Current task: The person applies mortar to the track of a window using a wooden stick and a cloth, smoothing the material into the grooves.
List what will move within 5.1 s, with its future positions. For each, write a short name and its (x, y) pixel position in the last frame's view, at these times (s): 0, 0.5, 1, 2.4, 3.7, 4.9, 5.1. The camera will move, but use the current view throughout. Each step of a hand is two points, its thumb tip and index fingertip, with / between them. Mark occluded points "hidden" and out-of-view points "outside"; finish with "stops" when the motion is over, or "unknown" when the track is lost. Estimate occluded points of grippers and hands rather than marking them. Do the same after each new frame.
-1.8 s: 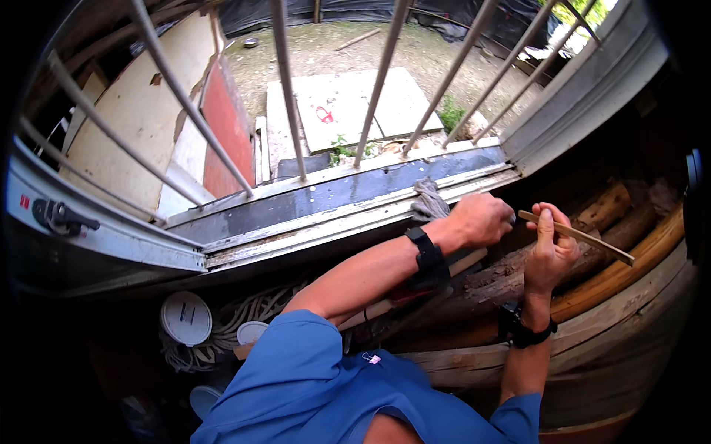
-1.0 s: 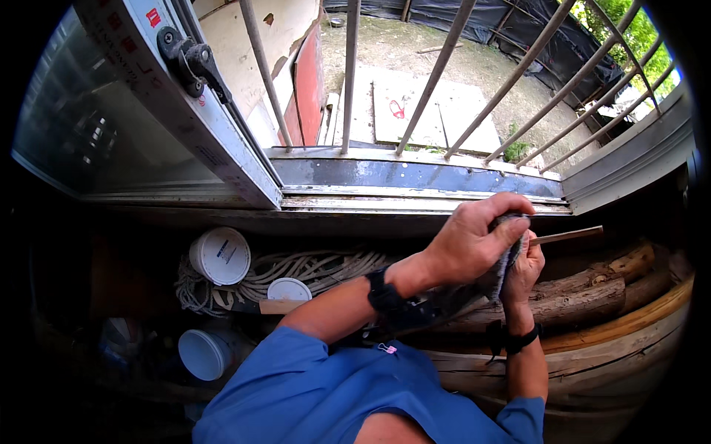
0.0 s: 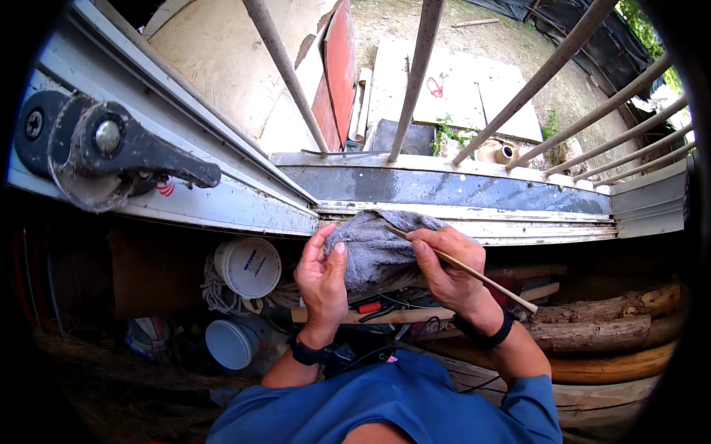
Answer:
gray cloth rag: (375, 244) (337, 234) (343, 240) (344, 247) (558, 238) (599, 237) (597, 234)
thin flat wooden stick: (461, 266) (392, 228) (390, 199) (367, 213) (596, 235) (611, 228) (613, 227)
left hand: (342, 244)/(332, 223) (356, 265)/(331, 226) (363, 271)/(352, 265) (348, 269)/(349, 265) (514, 263)/(526, 247) (463, 220)/(465, 208) (468, 219)/(469, 207)
right hand: (416, 244)/(412, 235) (349, 223)/(342, 217) (347, 206)/(349, 214) (344, 215)/(345, 217) (580, 225)/(574, 224) (613, 225)/(611, 225) (609, 222)/(606, 225)

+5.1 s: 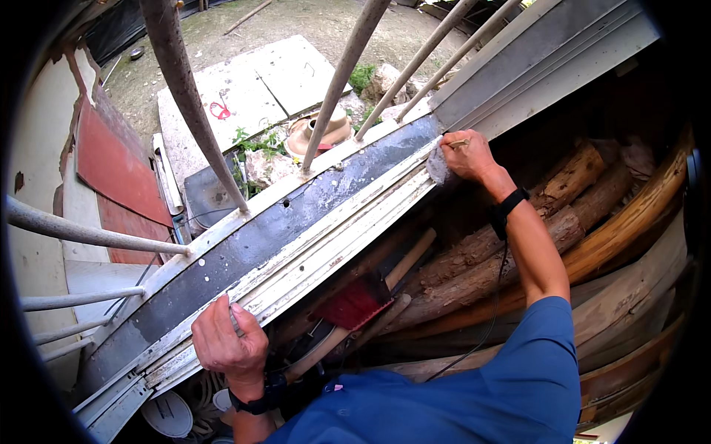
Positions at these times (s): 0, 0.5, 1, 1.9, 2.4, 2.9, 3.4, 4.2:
gray cloth rag: (438, 165) (437, 175) (423, 175) (420, 174) (408, 178) (413, 179) (386, 189) hidden
thin flat wooden stick: (454, 144) (451, 137) (433, 136) (460, 145) (453, 143) (450, 133) (430, 140) (438, 128)
right hand: (445, 144)/(444, 148) (444, 140)/(447, 144) (424, 149)/(429, 153) (432, 146)/(431, 167) (409, 151)/(415, 174) (416, 149)/(418, 173) (395, 161)/(395, 188) (433, 134)/(441, 143)

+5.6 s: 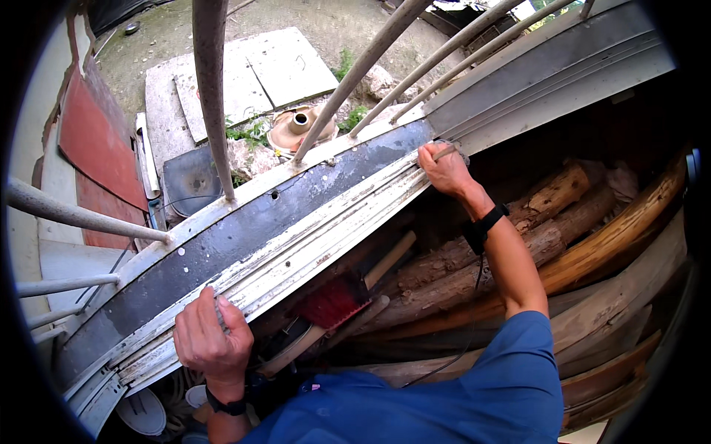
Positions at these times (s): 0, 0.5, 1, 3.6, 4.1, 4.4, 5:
gray cloth rag: hidden hidden (457, 166) hidden hidden hidden (466, 239)
thin flat wooden stick: (440, 154) (447, 130) (574, 177) (671, 264) stops
left hand: (216, 304)/(206, 290) (214, 307)/(205, 293) (225, 291)/(221, 281) (460, 157)/(458, 147) (451, 163)/(445, 149) (452, 183)/(453, 169) (463, 252)/(464, 238)
right hand: (419, 150)/(425, 159) (429, 139)/(432, 150) (545, 162)/(548, 186) (678, 226)/(658, 244) (676, 224)/(657, 243) (674, 220)/(655, 238) (669, 216)/(650, 236)

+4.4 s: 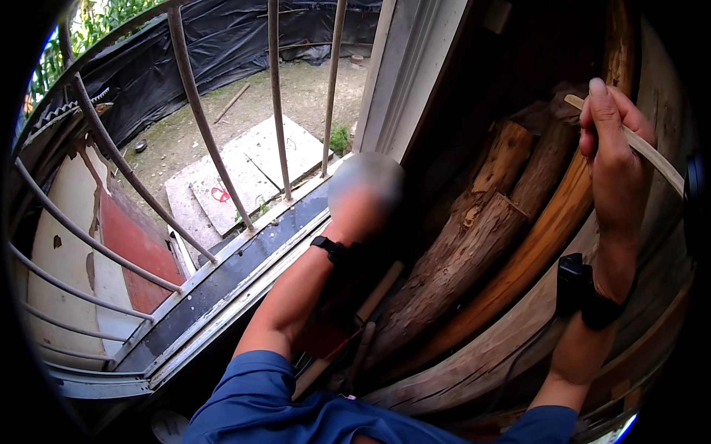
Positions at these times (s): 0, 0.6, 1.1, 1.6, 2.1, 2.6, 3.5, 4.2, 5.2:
gray cloth rag: hidden (392, 247) (386, 240) (379, 178) (363, 193) (363, 193) (370, 193) (348, 206) (326, 217)
thin flat wooden stick: (631, 138) (626, 144) (608, 144) (601, 142) (460, 125) (409, 159) (406, 159) (387, 180) (368, 195)
left hand: (380, 204)/(378, 192) (393, 260)/(396, 248) (399, 220)/(384, 207) (377, 181)/(375, 182) (359, 229)/(347, 199) (359, 243)/(338, 212) (363, 246)/(338, 214) (358, 243)/(333, 207) (337, 242)/(331, 228)
right hand: (593, 76)/(585, 126) (576, 79)/(573, 131) (565, 83)/(562, 135) (568, 90)/(565, 142) (402, 131)/(412, 162) (392, 158)/(390, 164) (393, 162)/(393, 171) (365, 185)/(364, 193) (347, 214)/(353, 219)

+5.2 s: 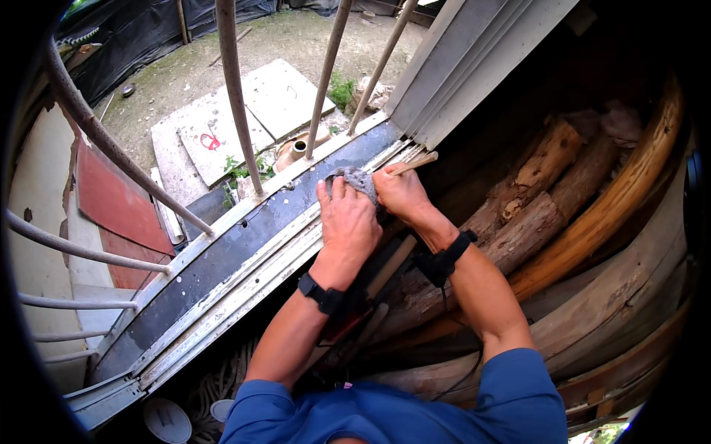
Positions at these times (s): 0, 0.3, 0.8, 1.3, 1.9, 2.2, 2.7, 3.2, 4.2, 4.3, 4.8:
gray cloth rag: (355, 183) (399, 152) (405, 151) (278, 250) (358, 178) (395, 147) (370, 152) (261, 264) (295, 273) (265, 292) (211, 333)
thin flat wooden stick: (408, 165) (436, 146) (439, 145) (327, 241) (396, 170) (423, 153) (378, 145) (273, 226) (617, 236) (625, 234) (634, 250)
left hand: (366, 215)/(360, 197) (406, 178)/(400, 168) (408, 180)/(400, 170) (291, 283)/(284, 257) (368, 213)/(364, 201) (404, 175)/(400, 171) (376, 182)/(376, 167) (283, 281)/(264, 258) (274, 241)/(267, 246) (253, 264)/(248, 268) (197, 303)/(193, 306)
right hand: (380, 183)/(385, 190) (417, 148)/(417, 154) (414, 149)/(417, 160) (296, 250)/(307, 254) (377, 175)/(383, 185) (414, 149)/(418, 155) (378, 155)/(388, 156) (273, 237)/(281, 246) (602, 184)/(585, 185) (616, 185)/(595, 196) (622, 199)/(608, 203)

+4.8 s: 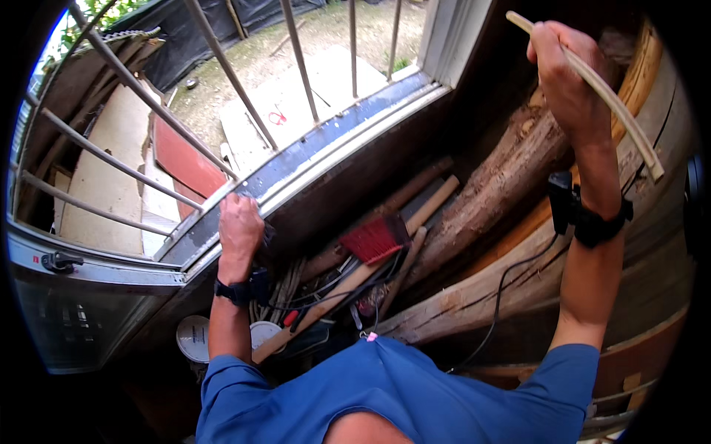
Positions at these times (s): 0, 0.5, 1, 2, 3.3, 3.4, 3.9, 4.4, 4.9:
gray cloth rag: (262, 228) (368, 176) (384, 242) (354, 208) (427, 97) (425, 100) (409, 109) (424, 112) (429, 119)
thin flat wooden stick: (595, 84) (637, 116) (641, 75) (623, 80) (591, 96) (586, 99) (469, 61) (459, 92) (458, 94)
left hand: (255, 201)/(252, 205) (379, 131)/(367, 138) (409, 262)/(398, 256) (386, 172)/(374, 179) (426, 114)/(414, 94) (420, 124)/(405, 94) (376, 160)/(369, 133) stops
right hand: (541, 32)/(544, 48) (530, 35)/(538, 40) (556, 28)/(552, 53) (562, 31)/(559, 58) (549, 39)/(553, 71) (543, 40)/(549, 71) (445, 64)/(453, 80) (448, 87)/(454, 94) (442, 96)/(450, 102)

